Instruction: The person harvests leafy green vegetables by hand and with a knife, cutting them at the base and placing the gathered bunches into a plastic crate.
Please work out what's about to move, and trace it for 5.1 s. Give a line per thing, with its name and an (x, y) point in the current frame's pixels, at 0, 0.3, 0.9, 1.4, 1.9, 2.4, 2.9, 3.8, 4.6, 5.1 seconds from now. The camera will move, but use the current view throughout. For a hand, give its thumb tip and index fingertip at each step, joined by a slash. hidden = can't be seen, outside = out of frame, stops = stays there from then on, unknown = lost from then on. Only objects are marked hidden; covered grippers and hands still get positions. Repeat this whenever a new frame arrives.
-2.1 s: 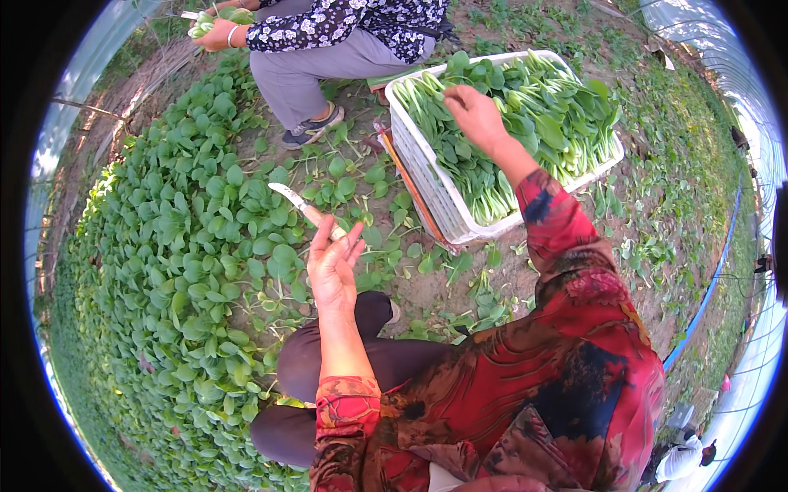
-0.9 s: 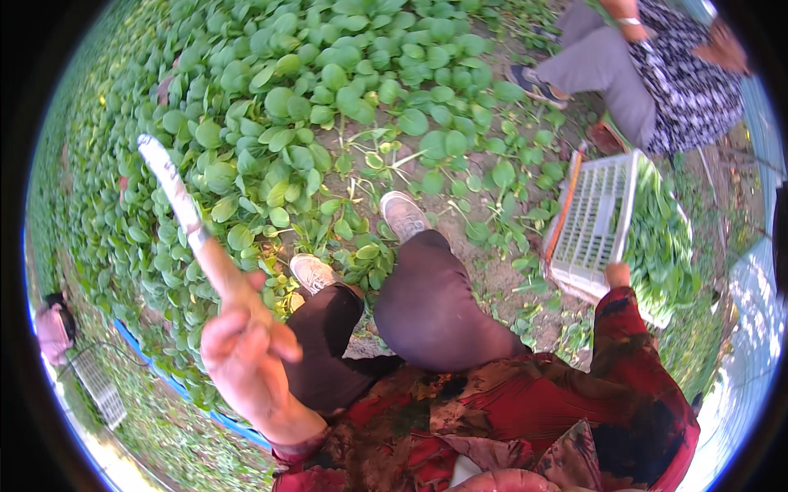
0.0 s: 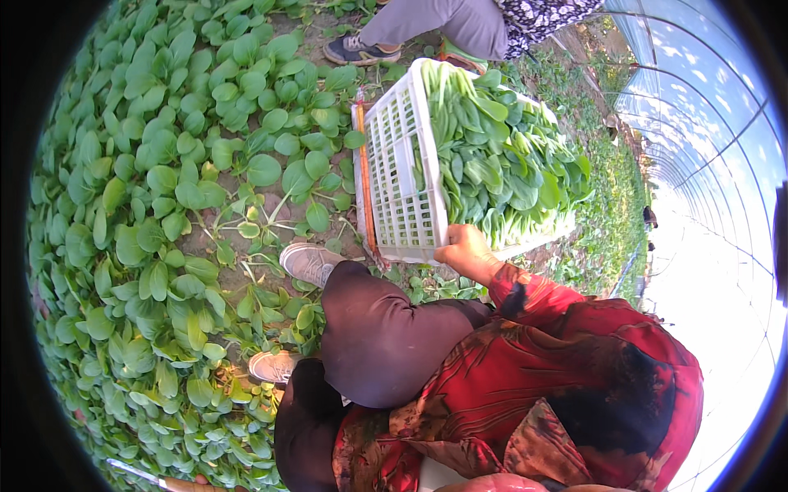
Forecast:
curved knife with wooden handle: (166, 482) outside (533, 390) (247, 241) (232, 245) (201, 239) (197, 237) (252, 177) (225, 241) (206, 255)
white plastic crate of greens: (456, 166) (485, 170) (415, 152) stops
bunch of bok choy: hidden hidden hidden hidden (136, 266) (136, 266) (139, 279) (169, 281) (185, 300) (174, 313)
left hand: outside outside (474, 481)/(461, 479) (280, 411)/(265, 391) (183, 257)/(161, 243) (177, 267)/(150, 256) (172, 279)/(164, 273) (211, 284)/(171, 262) (201, 296)/(172, 284) (187, 302)/(167, 296)
right hand: (440, 254)/(443, 246) (446, 259)/(445, 245) (505, 421)/(467, 415) (252, 263)/(245, 244) (239, 254)/(238, 245) (202, 245)/(206, 238) (201, 245)/(207, 243) (243, 206)/(241, 197) (226, 252)/(224, 246) (211, 263)/(215, 256)

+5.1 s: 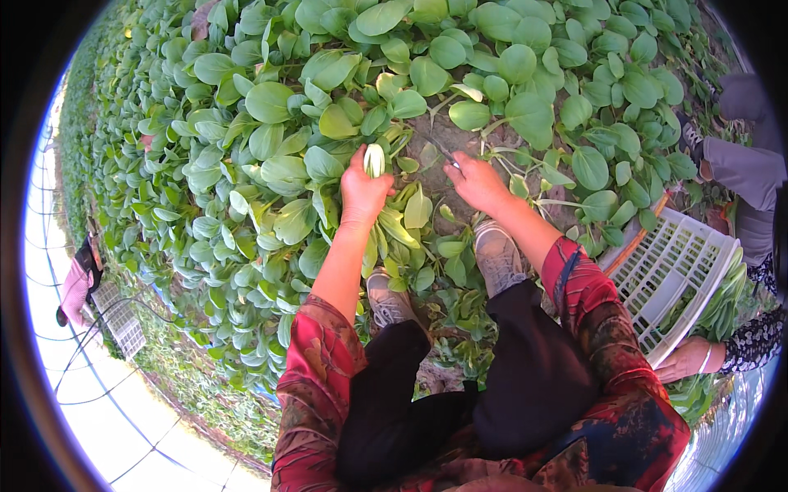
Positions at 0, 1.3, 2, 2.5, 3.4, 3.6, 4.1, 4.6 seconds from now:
curved knife with wooden handle: (448, 156) (442, 141) (501, 154) (452, 158) (416, 133) (422, 140) (453, 165) (562, 183)
bunch of bok choy: (377, 184) (365, 198) (401, 194) (378, 187) (361, 188) (365, 199) (372, 245) (402, 299)
left hand: (388, 177)/(366, 148) (375, 182)/(371, 161) (416, 190)/(407, 135) (389, 173)/(384, 146) (375, 177)/(372, 160) (375, 188)/(373, 169) (385, 219)/(390, 194) (383, 286)/(393, 241)
right hand: (449, 170)/(455, 165) (428, 142)/(430, 153) (467, 171)/(474, 163) (447, 174)/(449, 165) (418, 144)/(425, 139) (424, 155)/(430, 150) (450, 138)/(428, 137) (534, 197)/(532, 180)

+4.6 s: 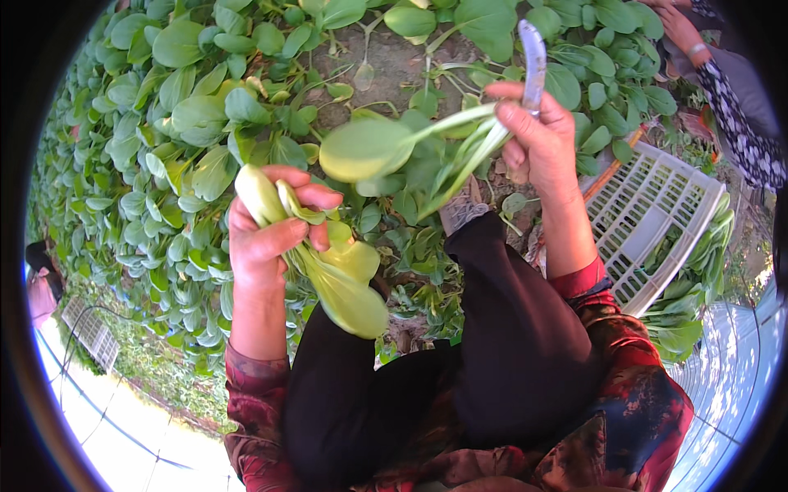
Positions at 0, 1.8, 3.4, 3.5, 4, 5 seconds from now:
curved knife with wooden handle: (533, 89) (372, 121) (342, 85) (328, 93) (365, 135) (415, 55)
bunch of bok choy: (308, 244) (321, 197) (292, 172) (281, 176) (279, 184) (337, 176)
left hand: (304, 230)/(312, 169) (322, 181)/(306, 149) (292, 150)/(281, 115) (282, 150)/(270, 117) (282, 176)/(270, 135) (325, 134)/(327, 113)
right hand: (498, 104)/(493, 86) (376, 134)/(383, 127) (337, 117)/(339, 100) (328, 120)/(330, 100) (372, 149)/(366, 131) (367, 86)/(383, 61)

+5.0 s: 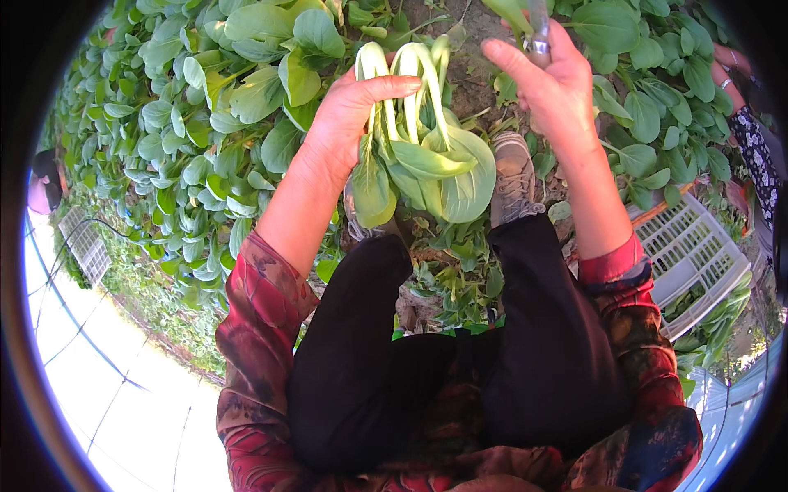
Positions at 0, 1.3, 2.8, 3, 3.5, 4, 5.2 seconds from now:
curved knife with wooden handle: (539, 37) (519, 87) (468, 61) (552, 73) (496, 81) (377, 62) (407, 58)
bunch of bok choy: (409, 133) (323, 110) (346, 170) (347, 172) (376, 151) (317, 122) (313, 169)
left hand: (411, 83)/(414, 62) (330, 96)/(308, 44) (352, 163)/(363, 94) (330, 170)/(347, 72) (385, 133)/(385, 85) (317, 103)/(302, 65) (314, 153)/(316, 101)
right hand: (481, 47)/(499, 29) (517, 109)/(527, 103) (441, 91)/(436, 74) (520, 103)/(515, 83) (489, 109)/(487, 101) (380, 79)/(387, 68) (395, 70)/(388, 66)

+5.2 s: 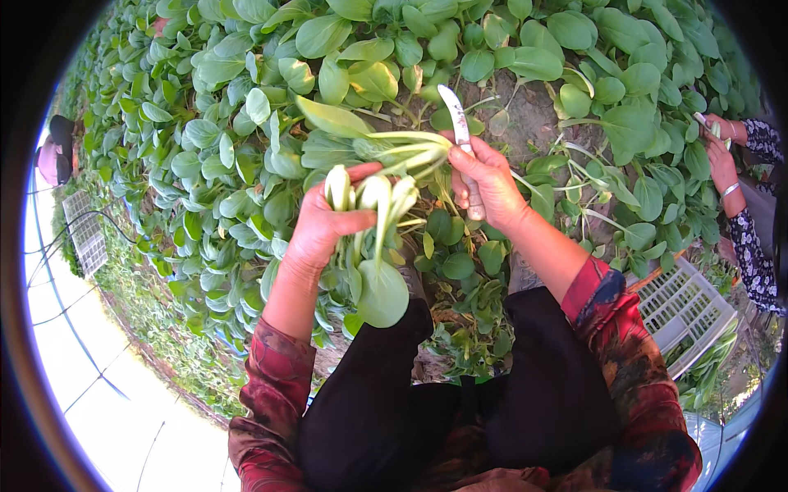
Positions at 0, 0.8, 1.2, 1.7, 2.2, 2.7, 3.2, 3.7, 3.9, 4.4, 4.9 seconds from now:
curved knife with wooden handle: (463, 141) (552, 197) (520, 159) (574, 195) (429, 171) (418, 153) (425, 152) (498, 164) (489, 180) (499, 139) (441, 176)
bunch of bok choy: (372, 234) (468, 270) (440, 233) (376, 204) (366, 236) (358, 232) (355, 242) (370, 267) (413, 255) (439, 222) (334, 211)
left hand: (376, 219)/(379, 168) (465, 257)/(463, 208) (420, 187)/(428, 168) (331, 169)/(355, 143) (365, 214)/(350, 170) (355, 210)/(352, 178) (344, 222)/(350, 183) (347, 262)/(362, 189) (392, 241)/(399, 193) (418, 185)/(430, 163) (319, 177)/(314, 151)
right hand: (453, 152)/(443, 145) (523, 221)/(520, 210) (500, 178)/(497, 190) (542, 235)/(544, 233) (435, 191)/(443, 182) (429, 176)/(436, 165) (411, 161)/(417, 168) (470, 189)/(469, 168) (456, 202)/(460, 187) (476, 138)/(472, 144) (438, 194)/(441, 181)

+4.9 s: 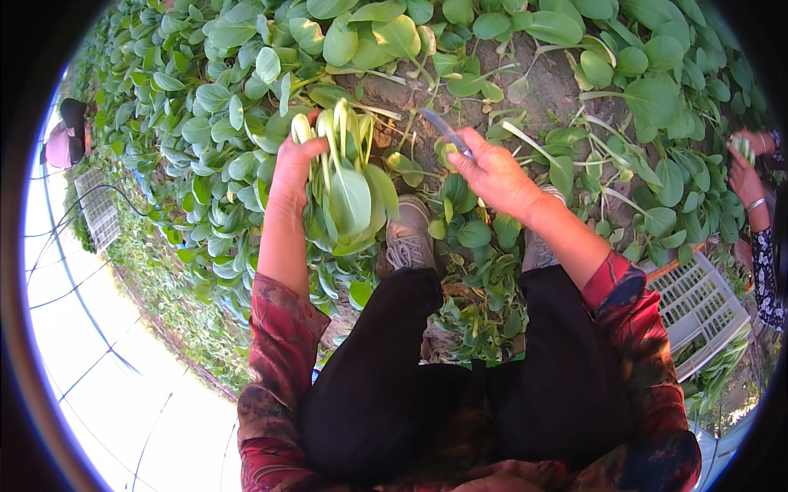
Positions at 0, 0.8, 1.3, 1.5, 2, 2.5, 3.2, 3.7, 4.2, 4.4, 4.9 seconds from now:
curved knife with wooden handle: (454, 140) (397, 129) (393, 128) (416, 120) (476, 96) (746, 191) hidden hidden hidden hidden hidden
bunch of bok choy: (342, 175) (344, 193) (342, 194) (337, 206) (338, 237) (289, 266) outside outside outside outside outside
left hand: (328, 139)/(324, 114) (335, 173)/(336, 150) (328, 171)/(331, 157) (321, 184)/(333, 162) (305, 220)/(334, 144) (192, 257)/(211, 189) unknown
right hand: (451, 158)/(455, 146) (403, 141)/(412, 134) (402, 142)/(405, 136) (404, 129)/(412, 139) (448, 101)/(453, 101) (741, 197)/(698, 181) unknown

